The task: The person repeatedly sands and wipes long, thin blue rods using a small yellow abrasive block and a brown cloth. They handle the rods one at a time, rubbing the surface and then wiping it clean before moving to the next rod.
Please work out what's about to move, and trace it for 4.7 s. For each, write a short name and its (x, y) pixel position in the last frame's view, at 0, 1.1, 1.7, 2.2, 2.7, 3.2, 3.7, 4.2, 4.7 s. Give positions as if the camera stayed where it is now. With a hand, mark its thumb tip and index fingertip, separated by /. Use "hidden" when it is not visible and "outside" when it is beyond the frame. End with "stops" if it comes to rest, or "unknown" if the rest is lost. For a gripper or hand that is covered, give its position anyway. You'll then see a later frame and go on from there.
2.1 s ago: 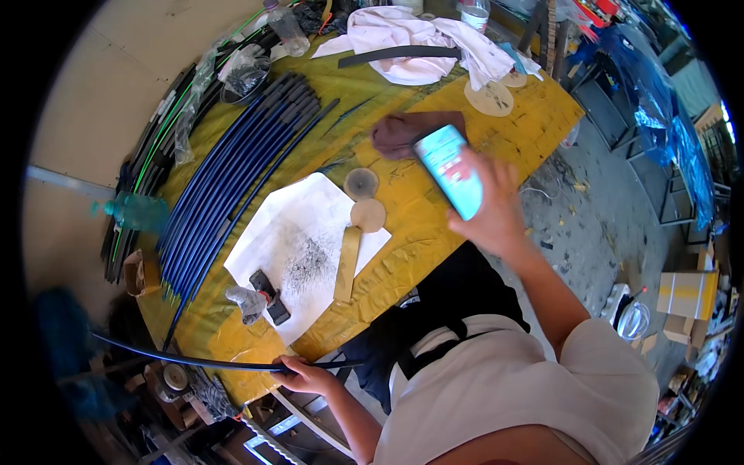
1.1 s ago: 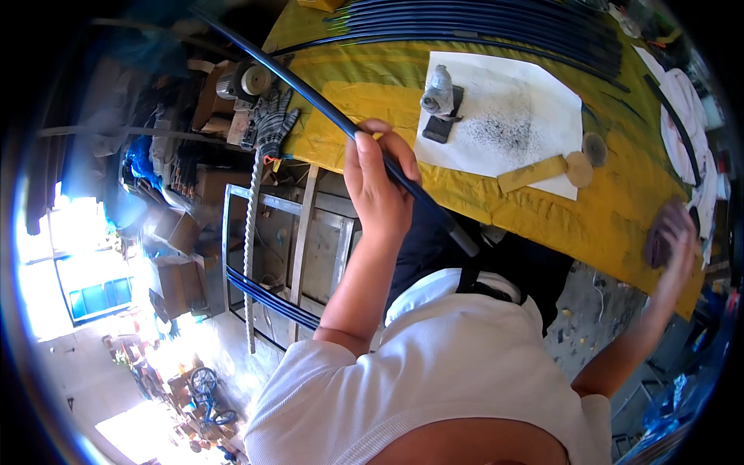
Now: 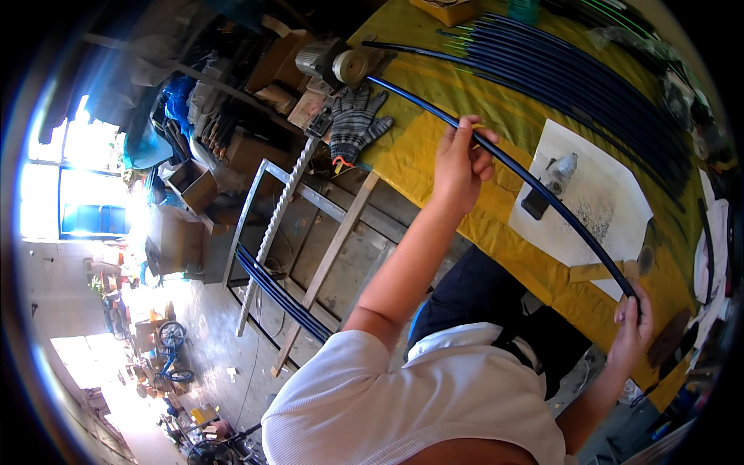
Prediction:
long thin blue rod: (523, 174) (497, 127) (516, 151) stops
yellow abrasive strip: (596, 272) (596, 272) (596, 272) (596, 272) (581, 280) (606, 247) (601, 234) (594, 229) (594, 227)
left hand: (463, 119)/(477, 119) (396, 74)/(401, 78) (427, 89)/(441, 91) (388, 144)/(388, 140) (551, 282)/(561, 256) (602, 257)/(605, 272) (600, 238)/(600, 257) (594, 230)/(597, 250) (593, 228)/(596, 248)
right hand: (633, 298)/(632, 281) (633, 206)/(619, 192) (644, 289)/(645, 288) (610, 257)/(635, 261) (614, 276)/(628, 263) (627, 244)/(626, 233) (603, 232)/(613, 219) (599, 226)/(607, 214) (597, 225)/(605, 213)

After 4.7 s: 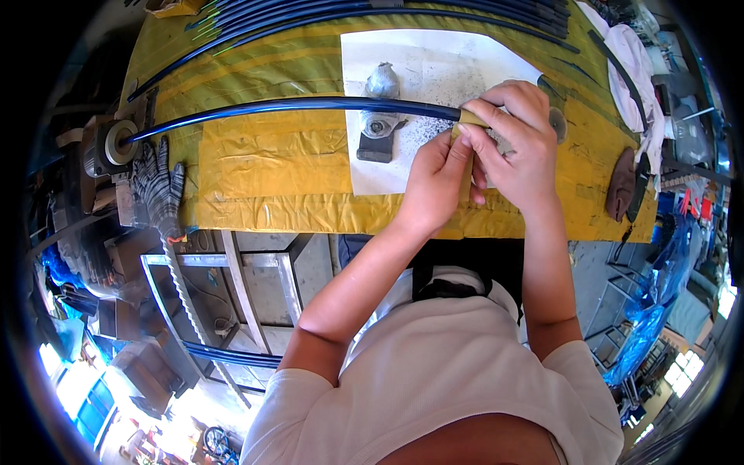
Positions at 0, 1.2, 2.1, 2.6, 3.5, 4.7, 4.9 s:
yellow abrasive strip: (467, 130) (490, 127) (473, 123) stops
left hand: (467, 133)/(484, 153) (490, 137)/(506, 156) (470, 128)/(494, 145) (470, 130)/(491, 147) (472, 132)/(486, 154) (464, 125)/(481, 146) (465, 125)/(482, 146)
right hand: (470, 129)/(475, 110) (494, 130)/(499, 113) (475, 124)/(478, 104) (476, 121)/(475, 103) (467, 123)/(473, 107) (459, 121)/(471, 104) (462, 121)/(473, 104)

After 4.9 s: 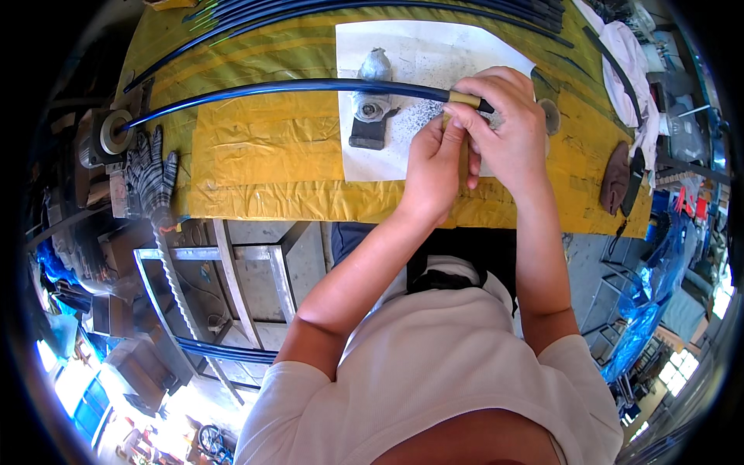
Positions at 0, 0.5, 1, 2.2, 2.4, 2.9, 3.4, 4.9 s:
yellow abrasive strip: (462, 109) (472, 110) (484, 112) (457, 107) (456, 106) (464, 107) (481, 110) (454, 105)
left hand: (458, 113)/(475, 133) (468, 115)/(483, 136) (482, 120)/(497, 135) (456, 114)/(473, 125) (454, 111)/(471, 128) (463, 114)/(479, 125) (479, 120)/(493, 132) (450, 108)/(471, 125)
right hand: (454, 108)/(466, 91) (465, 109)/(477, 92) (479, 113)/(490, 95) (451, 107)/(460, 88) (450, 106)/(459, 87) (458, 106)/(468, 90) (476, 112)/(486, 92) (448, 105)/(457, 88)

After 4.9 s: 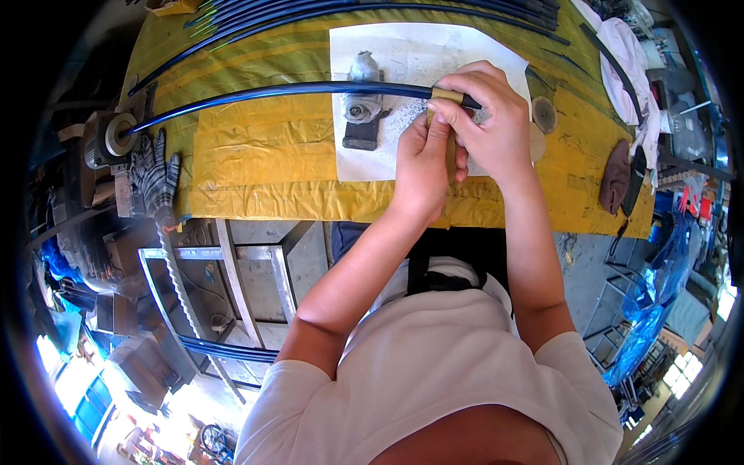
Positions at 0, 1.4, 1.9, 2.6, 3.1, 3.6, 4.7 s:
yellow abrasive strip: (444, 105) (477, 111) (463, 108) (443, 104) (442, 102) (445, 102) (471, 107)
left hand: (440, 108)/(462, 124) (475, 124)/(488, 142) (461, 115)/(478, 130) (443, 110)/(460, 122) (443, 113)/(459, 125) (446, 114)/(463, 125) (471, 119)/(483, 135)
right hand: (438, 104)/(447, 87) (473, 114)/(481, 92) (456, 110)/(467, 92) (437, 106)/(444, 88) (438, 105)/(443, 85) (442, 105)/(447, 86) (467, 111)/(476, 91)

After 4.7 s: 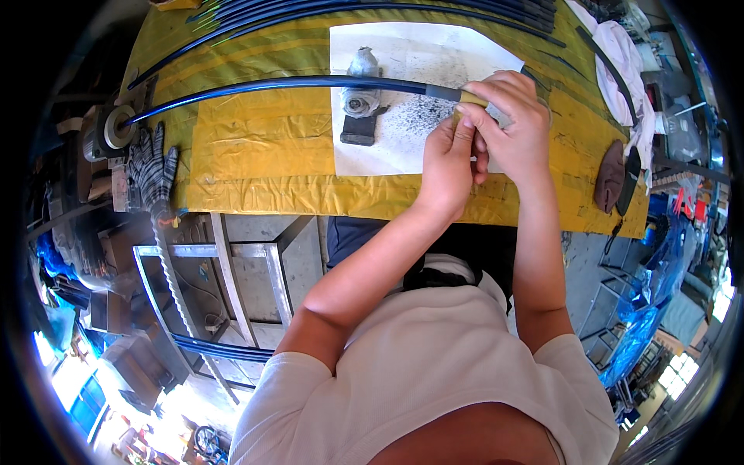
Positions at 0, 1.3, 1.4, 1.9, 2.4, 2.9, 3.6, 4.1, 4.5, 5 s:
yellow abrasive strip: (468, 105) (439, 98) (440, 99) (470, 103) (502, 102) (496, 108) (503, 125) (500, 93) stops
left hand: (467, 116)/(479, 132) (438, 109)/(457, 123) (440, 109)/(459, 122) (468, 116)/(482, 129) (503, 110)/(515, 136) (503, 115)/(519, 128) (516, 134)/(524, 142) (526, 184)/(510, 129) (555, 213)/(558, 149) (579, 215)/(580, 170)
right hand: (464, 108)/(473, 88) (436, 100)/(443, 84) (438, 100)/(445, 84) (465, 106)/(474, 89) (513, 105)/(514, 72) (500, 116)/(501, 89) (518, 114)/(524, 90) (574, 134)/(593, 122) (609, 181)/(618, 181) (659, 193)/(652, 185)

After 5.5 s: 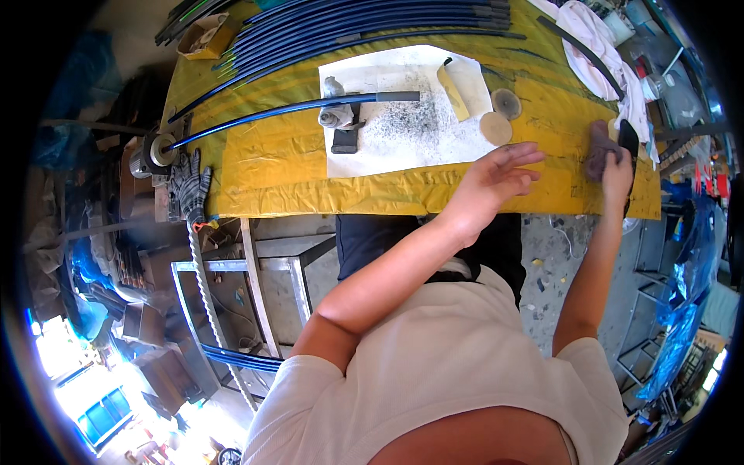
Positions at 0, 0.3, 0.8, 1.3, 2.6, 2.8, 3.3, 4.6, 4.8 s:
long thin blue rod: (287, 108) (287, 108) (287, 108) (287, 108) (363, 106) (322, 98) (307, 125) (320, 122) (310, 119)
brown cloth: (601, 151) (642, 164) (582, 155) (646, 176) (567, 117) (417, 165) (592, 175) (555, 146) (555, 146)
left hand: (530, 177)/(532, 146) (529, 174)/(531, 144) (585, 204)/(602, 163) (568, 193)/(583, 135) (268, 86)/(288, 86) (253, 70)/(281, 73) (185, 99)/(198, 78) (199, 84)/(204, 67) (192, 99)/(203, 85)
right hand: (611, 150)/(618, 146) (664, 169)/(660, 159) (611, 159)/(604, 150) (656, 208)/(638, 164) (600, 130)/(607, 96) (437, 155)/(440, 111) (608, 153)/(615, 138) (583, 146)/(552, 132) (523, 160)/(487, 136)

